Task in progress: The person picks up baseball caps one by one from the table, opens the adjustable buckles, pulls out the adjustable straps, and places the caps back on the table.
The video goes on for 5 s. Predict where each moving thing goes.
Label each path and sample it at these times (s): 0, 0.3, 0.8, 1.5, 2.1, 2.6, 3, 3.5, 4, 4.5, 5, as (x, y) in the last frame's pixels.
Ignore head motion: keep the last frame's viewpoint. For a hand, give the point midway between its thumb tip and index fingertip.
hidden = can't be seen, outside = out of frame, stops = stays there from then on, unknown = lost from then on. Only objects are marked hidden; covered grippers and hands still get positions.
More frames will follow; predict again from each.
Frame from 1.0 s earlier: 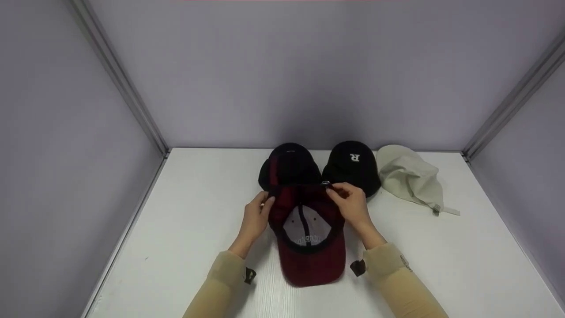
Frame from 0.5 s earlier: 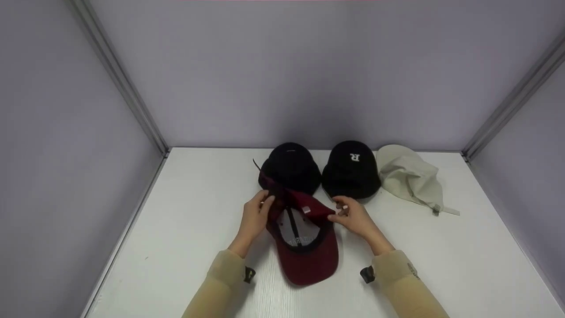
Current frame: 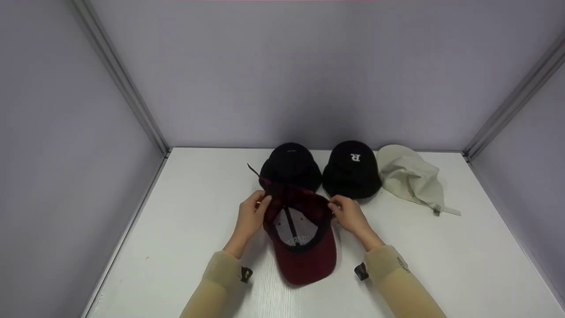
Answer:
burgundy baseball cap: (299, 231) (292, 225) (275, 208) (254, 176) (245, 188) (244, 212) (236, 212) (235, 210) (234, 210) (232, 204) (231, 193)
left hand: (270, 197) (260, 195) (237, 181) (215, 172) (220, 209) (215, 229) (206, 229) (212, 227) (228, 222) (228, 216) (226, 201)
right hand: (327, 205) (325, 201) (308, 191) (291, 179) (284, 199) (278, 213) (266, 222) (259, 230) (252, 238) (249, 234) (250, 230)

